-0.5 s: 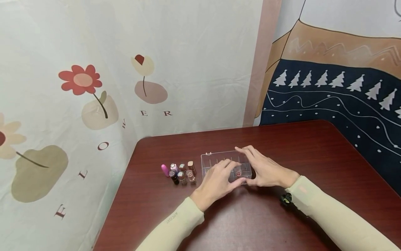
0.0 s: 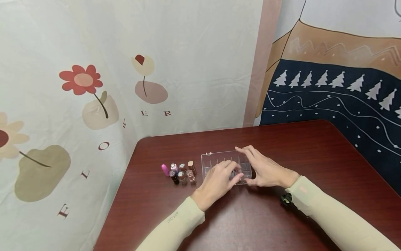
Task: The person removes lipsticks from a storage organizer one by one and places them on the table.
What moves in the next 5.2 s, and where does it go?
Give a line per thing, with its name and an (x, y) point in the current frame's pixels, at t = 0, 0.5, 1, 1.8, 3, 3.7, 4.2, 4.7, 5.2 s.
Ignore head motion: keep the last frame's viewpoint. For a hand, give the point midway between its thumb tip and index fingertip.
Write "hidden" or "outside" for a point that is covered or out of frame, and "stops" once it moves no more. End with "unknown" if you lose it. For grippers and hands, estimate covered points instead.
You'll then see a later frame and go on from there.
rose-gold lipstick with a clear cap: (238, 174) (238, 172) (237, 171) (226, 171) (202, 176) (188, 178) (180, 179) (175, 180) (171, 179)
left hand: (236, 173) (236, 171) (234, 169) (223, 169) (198, 172) (181, 177) (173, 178) (168, 178) (164, 178)

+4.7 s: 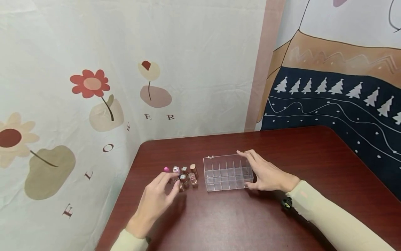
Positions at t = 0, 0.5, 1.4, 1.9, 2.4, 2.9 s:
rose-gold lipstick with a clear cap: (178, 181) (174, 181) (168, 181) (168, 180) (168, 179) hidden
left hand: (171, 180) (167, 180) (160, 178) (160, 176) (161, 176) (162, 171)

